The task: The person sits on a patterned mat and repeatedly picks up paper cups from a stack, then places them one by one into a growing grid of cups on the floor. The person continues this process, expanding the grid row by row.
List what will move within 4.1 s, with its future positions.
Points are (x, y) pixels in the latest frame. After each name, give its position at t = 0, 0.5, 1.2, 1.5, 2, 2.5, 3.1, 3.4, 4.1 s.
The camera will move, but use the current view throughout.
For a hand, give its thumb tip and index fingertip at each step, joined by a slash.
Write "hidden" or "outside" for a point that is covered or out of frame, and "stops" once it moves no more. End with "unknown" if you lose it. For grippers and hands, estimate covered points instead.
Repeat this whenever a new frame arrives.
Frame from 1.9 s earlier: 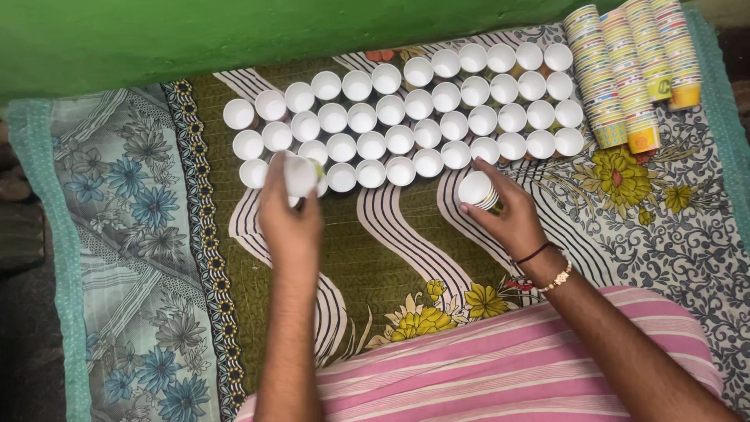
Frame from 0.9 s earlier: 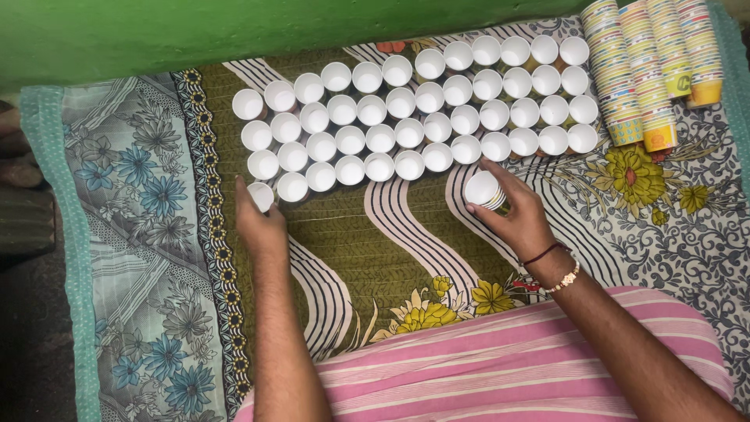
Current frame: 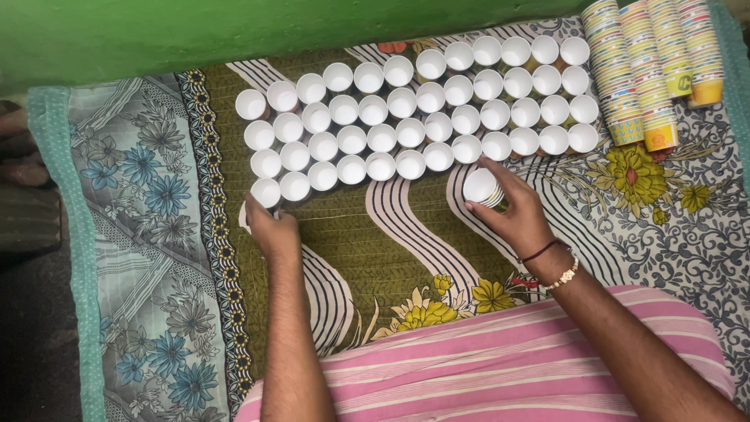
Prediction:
white paper cup with orange and green print: hidden hidden hidden hidden (414, 203) (343, 174) (229, 159) (200, 153) (210, 110)
short stack of white paper cups: (483, 188) (480, 191) (436, 214) (426, 209) (427, 208) (458, 178) (468, 153) (461, 145) (453, 130)
left hand: (282, 217)/(246, 194) (346, 187)/(306, 152) (445, 228)/(424, 182) (435, 223)/(417, 180) (425, 218)/(408, 182) (356, 184)/(320, 152) (245, 169)/(207, 140) (215, 163)/(180, 139) (221, 121)/(193, 95)
right hand: (467, 206)/(481, 159) (464, 207)/(480, 161) (437, 231)/(435, 181) (430, 229)/(428, 176) (420, 224)/(417, 175) (443, 200)/(455, 152) (450, 174)/(466, 125) (445, 167)/(461, 118) (439, 151)/(453, 99)

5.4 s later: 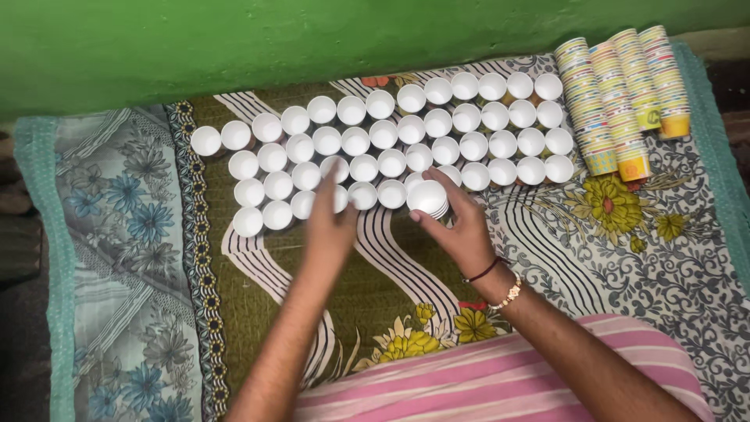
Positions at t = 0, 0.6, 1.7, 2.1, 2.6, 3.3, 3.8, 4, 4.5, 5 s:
white paper cup with green print: hidden hidden (415, 247) (411, 240) (285, 195) (206, 178) (213, 184) stops
short stack of white paper cups: (428, 199) (425, 237) (421, 248) (428, 242) (451, 198) (457, 187) (457, 187) (456, 185) (452, 189) (445, 202)
left hand: (355, 201)/(335, 159) (430, 265)/(407, 215) (424, 256)/(406, 216) (417, 247)/(399, 210) (300, 203)/(265, 172) (218, 185)/(195, 157) (224, 198)/(194, 162) (227, 199)/(190, 178) (226, 202)/(202, 185) (316, 197)/(280, 161)
right hand: (415, 215)/(430, 171) (417, 246)/(424, 205) (420, 263)/(414, 215) (419, 259)/(420, 211) (438, 217)/(453, 171) (442, 206)/(458, 160) (441, 207)/(457, 158) (442, 205)/(458, 157) (437, 209)/(453, 162) (429, 221)/(447, 174)

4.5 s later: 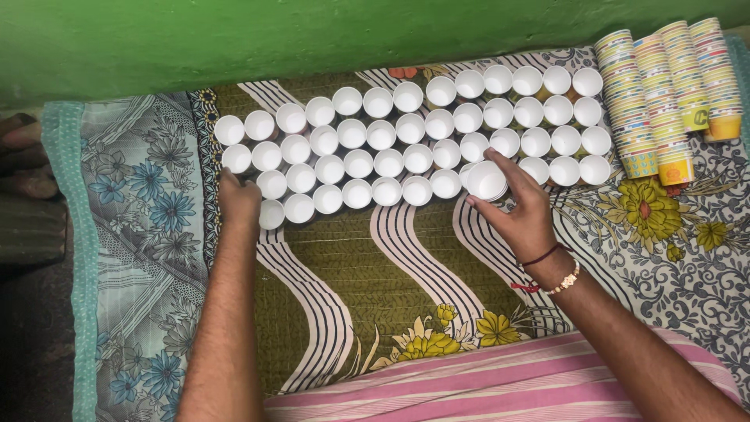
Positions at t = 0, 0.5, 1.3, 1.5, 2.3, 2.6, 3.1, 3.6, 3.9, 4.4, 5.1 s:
white paper cup with yellow-green print: hidden hidden hidden hidden (434, 245) (424, 237) (308, 199) (228, 192) (231, 191) (239, 194) (241, 189)
short stack of white paper cups: (486, 181) (477, 194) (437, 248) (435, 250) (438, 243) (447, 239) (483, 205) (487, 191) (481, 194) stops
left hand: (250, 184)/(226, 166) (343, 183)/(308, 144) (442, 256)/(417, 213) (444, 258)/(422, 213) (440, 248)/(424, 211) (430, 240)/(412, 204) (322, 204)/(283, 170) (238, 194)/(209, 164) (242, 198)/(211, 168) (250, 200)/(217, 171) (252, 218)/(226, 190)
right hand: (469, 201)/(490, 151) (459, 213)/(481, 164) (436, 263)/(441, 217) (437, 265)/(436, 221) (438, 265)/(434, 213) (437, 258)/(444, 212) (468, 225)/(486, 177) (472, 209)/(493, 164) (466, 213)/(484, 166) stops

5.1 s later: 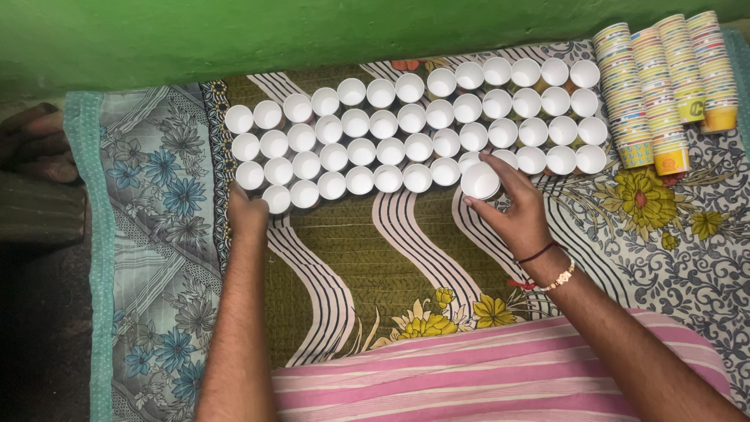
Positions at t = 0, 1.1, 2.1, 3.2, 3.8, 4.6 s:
white paper cup with yellow and orange print: hidden hidden (445, 242) (440, 238) (274, 196) (253, 219)
short stack of white paper cups: (479, 182) (455, 238) (447, 240) (447, 241) hidden hidden
white paper cup with pale green print: hidden hidden hidden hidden (487, 207) (494, 192)
left hand: (260, 205)/(236, 178) (449, 246)/(430, 208) (450, 249)/(438, 214) (442, 245)/(434, 211) (287, 204)/(250, 174) (264, 222)/(237, 201)
right hand: (466, 202)/(482, 155) (452, 257)/(460, 210) (452, 260)/(445, 213) (445, 261)/(442, 210) (476, 226)/(492, 183) (481, 211)/(500, 169)

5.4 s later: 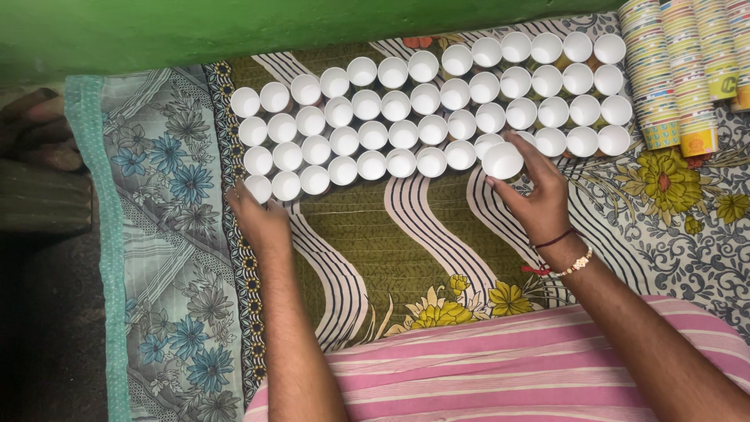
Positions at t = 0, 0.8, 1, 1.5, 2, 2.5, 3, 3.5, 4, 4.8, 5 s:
white paper cup with pale green print: (502, 162) (497, 165) (493, 167) (466, 178) (449, 202) (438, 198) (340, 160) (232, 152) (210, 115) (199, 111) (201, 108)
left hand: (272, 205)/(240, 183) (272, 208)/(252, 193) (276, 206)/(251, 190) (384, 177)/(358, 148) (459, 213)/(437, 171) (444, 211)/(425, 172) (344, 169)/(321, 136) (239, 162)/(212, 129) (216, 123)/(192, 92) (209, 118)/(181, 93) (210, 116)/(184, 91)
right hand: (489, 180)/(508, 134) (484, 185)/(502, 137) (481, 187)/(498, 140) (456, 200)/(468, 151) (449, 221)/(448, 173) (449, 223)/(441, 183) (517, 144)/(509, 128) (521, 134)/(515, 116) (508, 125)/(501, 108) (501, 107)/(494, 88) (500, 107)/(493, 88)

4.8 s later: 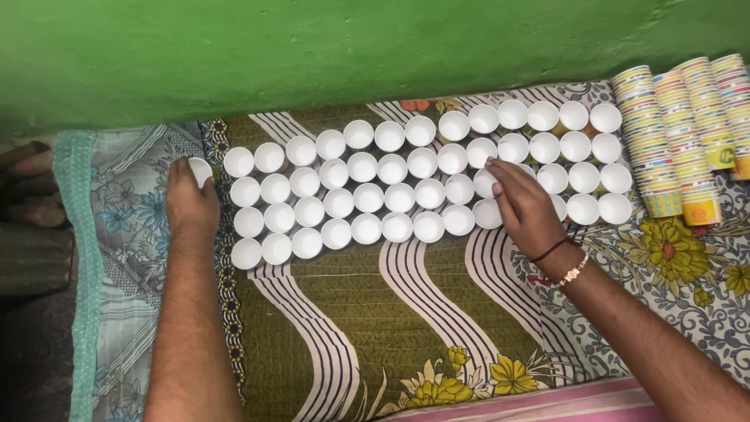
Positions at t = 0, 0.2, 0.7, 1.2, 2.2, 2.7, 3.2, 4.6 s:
white paper cup with pale green print: (199, 172) (201, 169) (210, 169) (212, 171) (237, 176) stops
left hand: (208, 180)/(183, 156) (210, 178)/(186, 154) (217, 179)/(197, 153) (226, 183)/(205, 154) (362, 219)/(338, 183) (472, 252)/(466, 209) (528, 266)/(527, 224) (645, 238)/(665, 190)
right hand: (494, 186)/(487, 167) (493, 186)/(486, 167) (493, 189)/(483, 170) (494, 190)/(484, 171) (574, 236)/(566, 215) (654, 267)/(648, 246) (701, 283)/(697, 261) outside

